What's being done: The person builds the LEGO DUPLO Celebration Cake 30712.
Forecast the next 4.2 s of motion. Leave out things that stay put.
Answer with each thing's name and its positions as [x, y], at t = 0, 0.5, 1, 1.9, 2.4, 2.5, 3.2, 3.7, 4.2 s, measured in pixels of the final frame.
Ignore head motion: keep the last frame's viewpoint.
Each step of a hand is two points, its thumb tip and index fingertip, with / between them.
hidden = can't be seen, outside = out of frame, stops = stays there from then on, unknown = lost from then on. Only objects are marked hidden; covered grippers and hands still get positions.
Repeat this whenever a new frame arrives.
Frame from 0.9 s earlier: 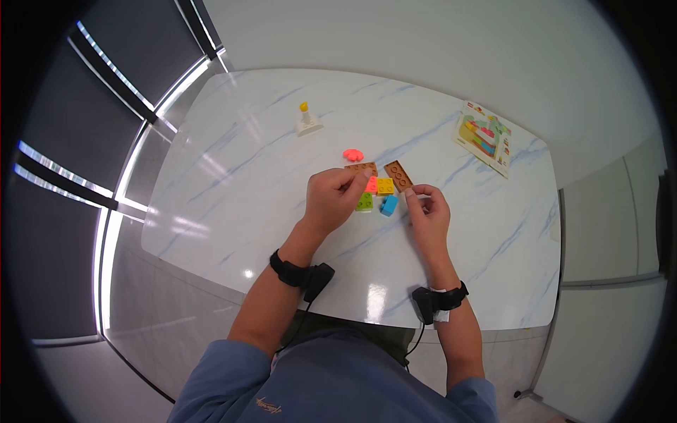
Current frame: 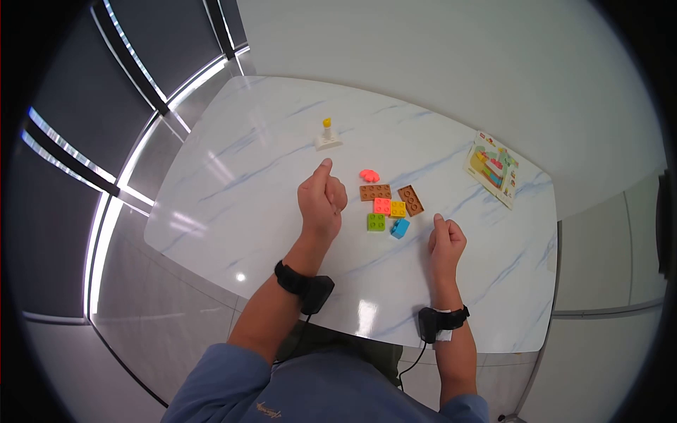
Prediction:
white toy candle with yellow flame: [327, 129] [327, 129] [327, 129] [328, 131] [347, 153] [345, 153] [351, 190] [350, 197] [350, 197]
white DUPLO brick: [329, 143] [329, 143] [329, 143] [337, 146] [360, 171] stops
left hand: [325, 162]/[320, 197] [327, 162]/[323, 197] [327, 163]/[324, 195] [339, 136]/[333, 131] [357, 159]/[353, 155] [357, 161]/[351, 155] [370, 195]/[362, 189] [371, 201]/[364, 208] [376, 204]/[355, 221]

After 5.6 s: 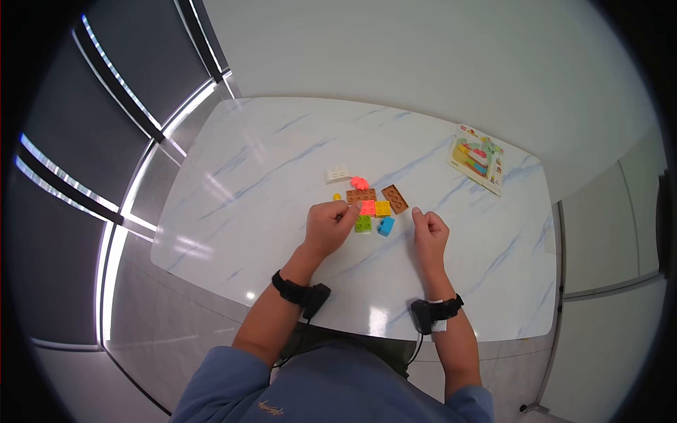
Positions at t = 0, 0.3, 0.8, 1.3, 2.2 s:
left hand: [358, 205]/[341, 222] [334, 182]/[333, 195] outside outside [282, 350]/[278, 352]

